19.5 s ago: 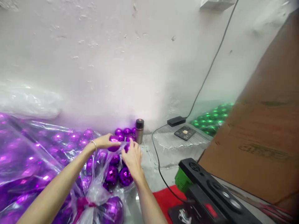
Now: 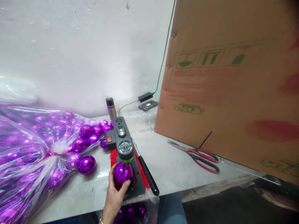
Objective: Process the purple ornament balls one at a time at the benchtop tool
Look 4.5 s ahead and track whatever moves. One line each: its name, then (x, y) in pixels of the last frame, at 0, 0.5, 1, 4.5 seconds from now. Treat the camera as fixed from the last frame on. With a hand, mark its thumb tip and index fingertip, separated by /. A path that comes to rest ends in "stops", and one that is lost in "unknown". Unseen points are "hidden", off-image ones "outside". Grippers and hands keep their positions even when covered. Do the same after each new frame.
purple faceted ornament ball: (123, 174) (129, 173) (131, 174) hidden
purple faceted ornament ball: (86, 165) (86, 165) (86, 165) (93, 163)
black drill press lever: (148, 174) (148, 174) (148, 174) (153, 170)
left hand: (126, 176)/(116, 165) (133, 179)/(122, 163) (135, 181)/(123, 164) (96, 169)/(92, 157)

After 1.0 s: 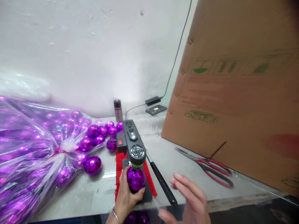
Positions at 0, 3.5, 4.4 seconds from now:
purple faceted ornament ball: (93, 165) (98, 164) (132, 175)
left hand: (140, 186)/(128, 167) (101, 169)/(98, 157) (135, 184)/(127, 165)
right hand: (167, 205)/(175, 182) (153, 155)/(147, 173) (153, 156)/(148, 175)

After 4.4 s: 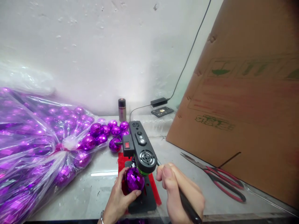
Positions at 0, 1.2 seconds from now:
left hand: (137, 189)/(129, 168) (130, 183)/(124, 169)

